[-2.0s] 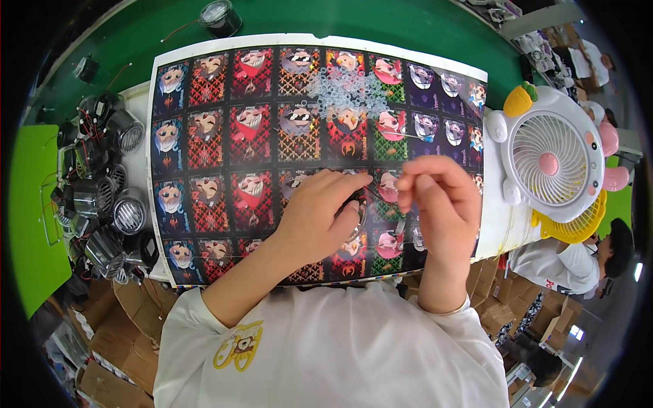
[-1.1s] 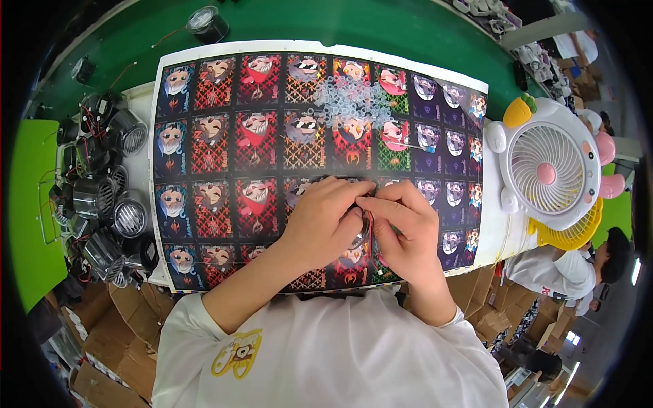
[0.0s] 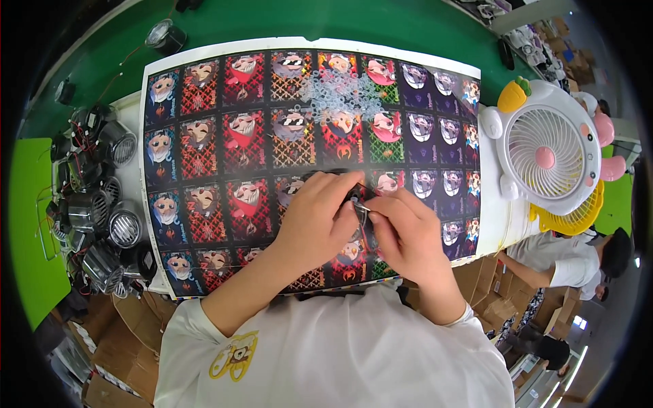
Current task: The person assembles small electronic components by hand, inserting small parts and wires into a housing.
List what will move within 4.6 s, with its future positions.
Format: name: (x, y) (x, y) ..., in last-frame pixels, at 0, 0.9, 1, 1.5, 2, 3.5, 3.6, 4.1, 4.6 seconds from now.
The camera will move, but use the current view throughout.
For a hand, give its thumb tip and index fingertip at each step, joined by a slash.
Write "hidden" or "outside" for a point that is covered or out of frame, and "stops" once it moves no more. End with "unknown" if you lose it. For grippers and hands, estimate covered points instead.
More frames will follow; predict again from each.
black cylindrical housing with wires: (349, 204) (354, 207) (355, 209) (351, 211) (341, 205) hidden hidden (334, 215) (329, 219)
thin metal screwdriver with blue handle: (365, 209) (364, 195) (366, 194) (370, 179) (373, 165) (396, 172) (396, 172) (396, 172) (385, 168)
left hand: (342, 205)/(361, 174) (341, 197)/(354, 170) (342, 198)/(355, 171) (347, 205)/(361, 180) (323, 190)/(333, 169) (338, 218)/(345, 206) (341, 223)/(346, 211) (329, 214)/(336, 195) (323, 194)/(333, 172)
right hand: (378, 214)/(372, 207) (381, 198)/(372, 191) (380, 202)/(372, 193) (390, 187)/(387, 183) (375, 197)/(375, 182) (365, 225)/(374, 216) (358, 226)/(368, 216) (379, 192)/(383, 171) (346, 192)/(341, 182)

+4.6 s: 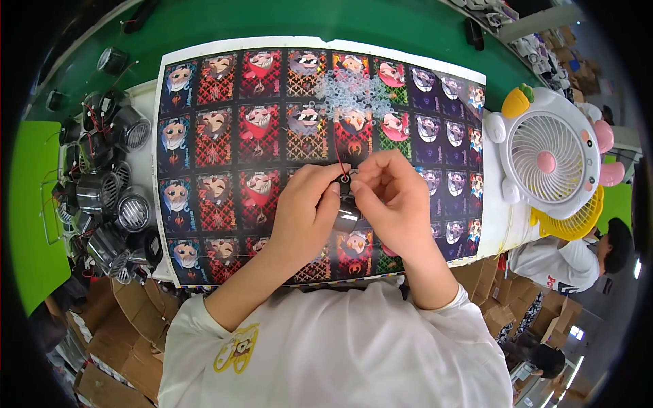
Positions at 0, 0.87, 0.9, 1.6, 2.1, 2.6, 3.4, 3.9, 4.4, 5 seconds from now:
black cylindrical housing with wires: (345, 204) (350, 205) (351, 206) (355, 211) (335, 217) outside outside stops
thin metal screwdriver with blue handle: (394, 164) (382, 163) (382, 164) (358, 183) hidden hidden hidden (389, 178) stops
black cylindrical housing with wires: (145, 247) (145, 247) (145, 247) (145, 247) (145, 247) (145, 247) (187, 215) (325, 208) hidden hidden
black cylindrical housing with wires: (107, 249) (107, 249) (107, 249) (107, 249) (107, 249) (107, 249) (146, 250) (187, 248) stops
left hand: (333, 188)/(343, 167) (341, 193)/(353, 170) (339, 192)/(352, 169) (339, 186)/(347, 167) (338, 182)/(347, 166) (161, 284)/(151, 273) (172, 287)/(185, 266) (319, 237)/(332, 226) (347, 246)/(349, 235) (362, 237)/(376, 216)
right hand: (355, 186)/(351, 177) (394, 164)/(397, 156) (393, 166)/(396, 159) (371, 194)/(361, 179) (363, 215)/(372, 181) (358, 11)/outside (318, 103)/(318, 95) (347, 244)/(351, 238) (363, 246)/(374, 241) (388, 236)/(392, 227)

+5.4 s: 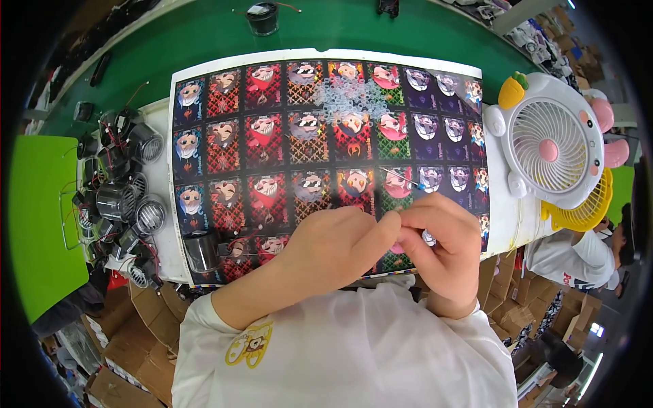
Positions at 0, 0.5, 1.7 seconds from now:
thin metal screwdriver with blue handle: (404, 177) (404, 177) (365, 218)
left hand: (378, 236)/(385, 221) (354, 215)/(359, 191) (341, 211)/(356, 185)
right hand: (399, 228)/(398, 222) (433, 176)/(419, 185) (378, 221)/(374, 216)

